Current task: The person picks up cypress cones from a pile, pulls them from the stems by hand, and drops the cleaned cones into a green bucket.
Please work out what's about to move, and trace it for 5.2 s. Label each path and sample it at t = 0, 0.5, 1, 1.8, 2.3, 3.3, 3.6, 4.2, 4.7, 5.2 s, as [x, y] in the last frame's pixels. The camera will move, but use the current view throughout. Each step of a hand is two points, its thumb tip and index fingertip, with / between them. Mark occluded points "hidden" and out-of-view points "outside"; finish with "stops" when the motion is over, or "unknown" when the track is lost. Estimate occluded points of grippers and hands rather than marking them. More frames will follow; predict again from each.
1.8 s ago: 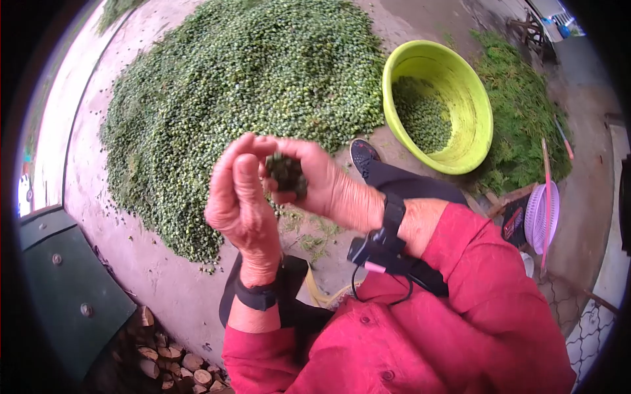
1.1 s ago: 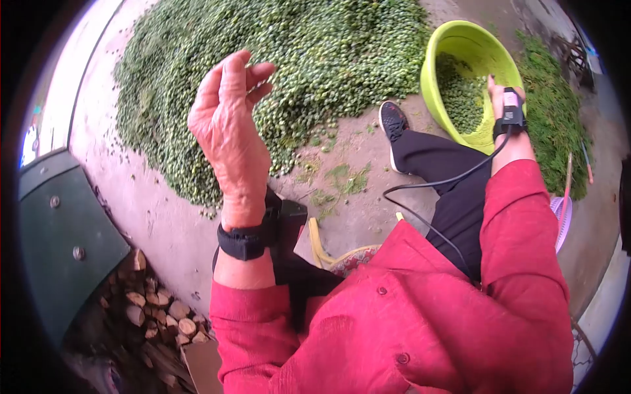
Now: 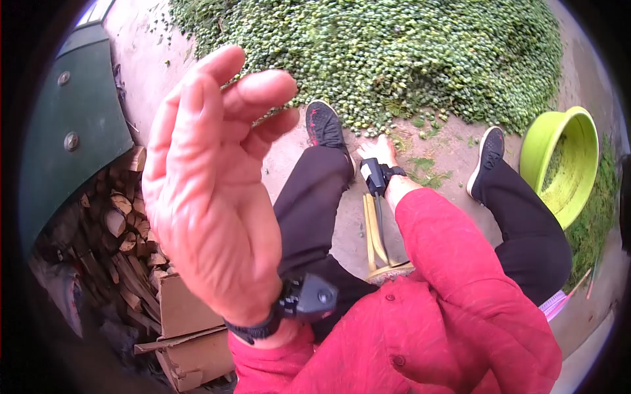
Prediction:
handful of green cypress cones: hidden [357, 90] [407, 79] [538, 129] [548, 124] [556, 112] [553, 114] [554, 121] [538, 93] [532, 86]
left hand: [174, 103]/[223, 55] [158, 132]/[210, 73] [284, 52]/[316, 46] [518, 62]/[551, 75] [528, 62]/[565, 76] [526, 40]/[572, 62] [531, 48]/[570, 65] [530, 51]/[572, 75] [498, 21]/[555, 46] [499, 28]/[550, 45]
right hand: [377, 132]/[370, 137] [362, 75]/[360, 81] [397, 54]/[399, 46] unknown

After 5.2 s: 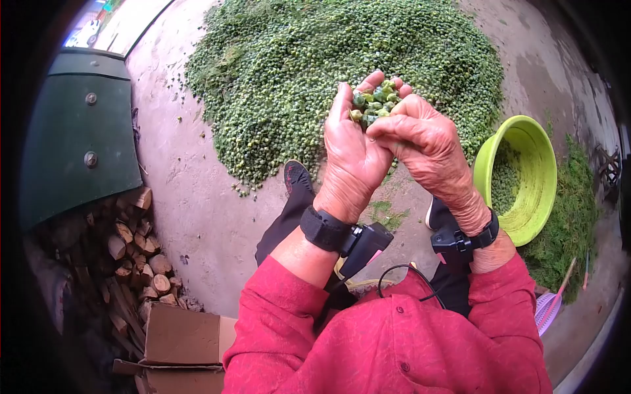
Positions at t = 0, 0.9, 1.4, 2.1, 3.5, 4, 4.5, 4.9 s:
handful of green cypress cones: [374, 104] [389, 128] [401, 134] [392, 121] [391, 114] [389, 123] [493, 163] [535, 187]
left hand: [343, 84]/[382, 74] [361, 88]/[399, 88] [394, 100]/[399, 102] [375, 85]/[400, 85] [357, 85]/[396, 79] [369, 96]/[395, 92] [448, 134]/[459, 135] [525, 160]/[520, 170]
right hand: [386, 135]/[377, 127] [404, 108]/[396, 99] [413, 100]/[413, 99] [454, 81]/[446, 71] [475, 94]/[461, 91] [527, 114]/[519, 110] [510, 123]/[500, 128] [553, 137]/[543, 137]

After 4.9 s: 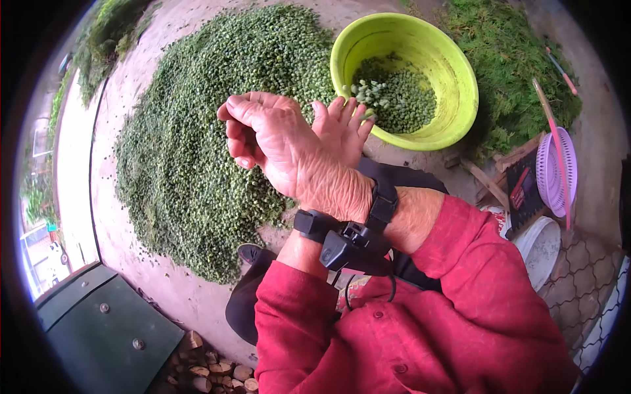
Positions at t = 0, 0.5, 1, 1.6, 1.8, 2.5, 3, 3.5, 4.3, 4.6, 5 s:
handful of green cypress cones: hidden hidden hidden hidden hidden hidden [277, 167] [183, 244] [188, 226] [201, 228] [184, 225]
left hand: [311, 102]/[345, 98] [198, 186]/[221, 168] [159, 253]/[165, 242] [160, 268]/[164, 256] [162, 268]/[165, 254] [168, 253]/[176, 237] [165, 245]/[172, 234] [166, 240]/[172, 221] [167, 226]/[168, 211] [171, 219]/[176, 204] [163, 226]/[166, 207]
right hand: [232, 98]/[224, 119] [235, 109]/[230, 123] [271, 169]/[273, 174] [299, 208]/[301, 210] [313, 198]/[313, 201] [299, 146]/[309, 153] [269, 155]/[273, 155] [174, 244]/[170, 236] [150, 217]/[150, 211] [174, 218]/[175, 210] [158, 176]/[157, 174]

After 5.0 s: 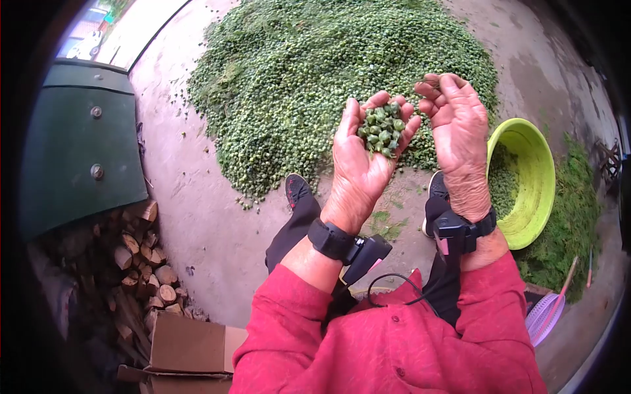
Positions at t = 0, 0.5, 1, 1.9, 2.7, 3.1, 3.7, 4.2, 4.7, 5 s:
handful of green cypress cones: [382, 128] [367, 112] [361, 116] [355, 112] [358, 117] [361, 116] [368, 119] [374, 127] [381, 136] [380, 141]
left hand: [350, 101]/[385, 95] [336, 98]/[371, 86] [328, 98]/[359, 84] [321, 99]/[351, 83] [327, 100]/[355, 88] [327, 98]/[359, 86] [332, 100]/[363, 89] [344, 103]/[373, 96] [368, 107]/[379, 108] [377, 109]/[385, 112]
right hand: [444, 81]/[436, 76] [374, 150]/[363, 139] [403, 102]/[392, 98] [371, 131]/[371, 128] [374, 137]/[377, 118] [401, 103]/[395, 96] [393, 113]/[392, 94] [392, 113]/[393, 100] [395, 111]/[389, 97] [391, 116]/[384, 104]

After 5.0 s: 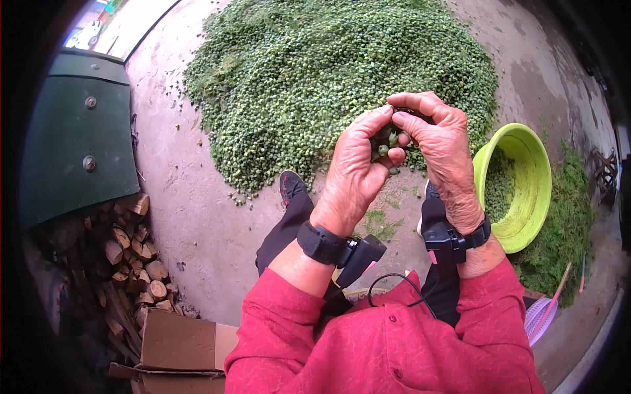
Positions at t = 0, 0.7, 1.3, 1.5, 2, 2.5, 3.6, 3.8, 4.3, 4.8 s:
handful of green cypress cones: [385, 141] [387, 138] [372, 123] [370, 119] [369, 117] [375, 130] [377, 127] [381, 130] [382, 132] [387, 137]
left hand: [384, 107]/[392, 111] [388, 109]/[397, 113] [344, 89]/[373, 89] [341, 91]/[372, 81] [346, 93]/[379, 77] [361, 97]/[392, 83] [347, 97]/[378, 87] [351, 101]/[385, 96] [351, 99]/[385, 93] [352, 104]/[384, 103]
right hand: [398, 116]/[391, 102] [423, 102]/[415, 105] [440, 87]/[427, 85] [407, 108]/[392, 97] [383, 132]/[371, 120] [381, 122]/[380, 109] [416, 96]/[407, 99] [408, 102]/[402, 105] [396, 112]/[387, 97] [400, 110]/[394, 109]

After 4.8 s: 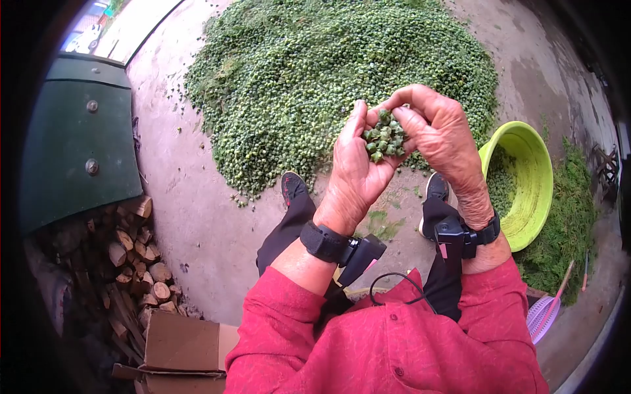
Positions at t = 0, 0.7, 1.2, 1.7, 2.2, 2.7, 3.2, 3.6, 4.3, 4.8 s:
handful of green cypress cones: [385, 137] [454, 157] [530, 187] hidden hidden hidden hidden hidden hidden hidden
handful of green cypress cones with brown sprig: hidden hidden hidden hidden hidden hidden hidden hidden [345, 150] [363, 120]
left hand: [350, 105]/[381, 104] [445, 129]/[459, 135] [528, 157]/[524, 174] [534, 159]/[534, 169] [399, 103]/[412, 111] [274, 103]/[295, 100] [244, 130]/[261, 121] [232, 135]/[255, 120] [249, 125]/[266, 117] [312, 106]/[340, 105]
right hand: [396, 110]/[391, 109] [483, 124]/[466, 126] [556, 149]/[547, 149] [555, 142]/[544, 138] [509, 130]/[500, 130] [402, 192]/[403, 195] [355, 196]/[353, 199] [355, 174]/[348, 182] [347, 137]/[351, 139] [349, 112]/[360, 101]

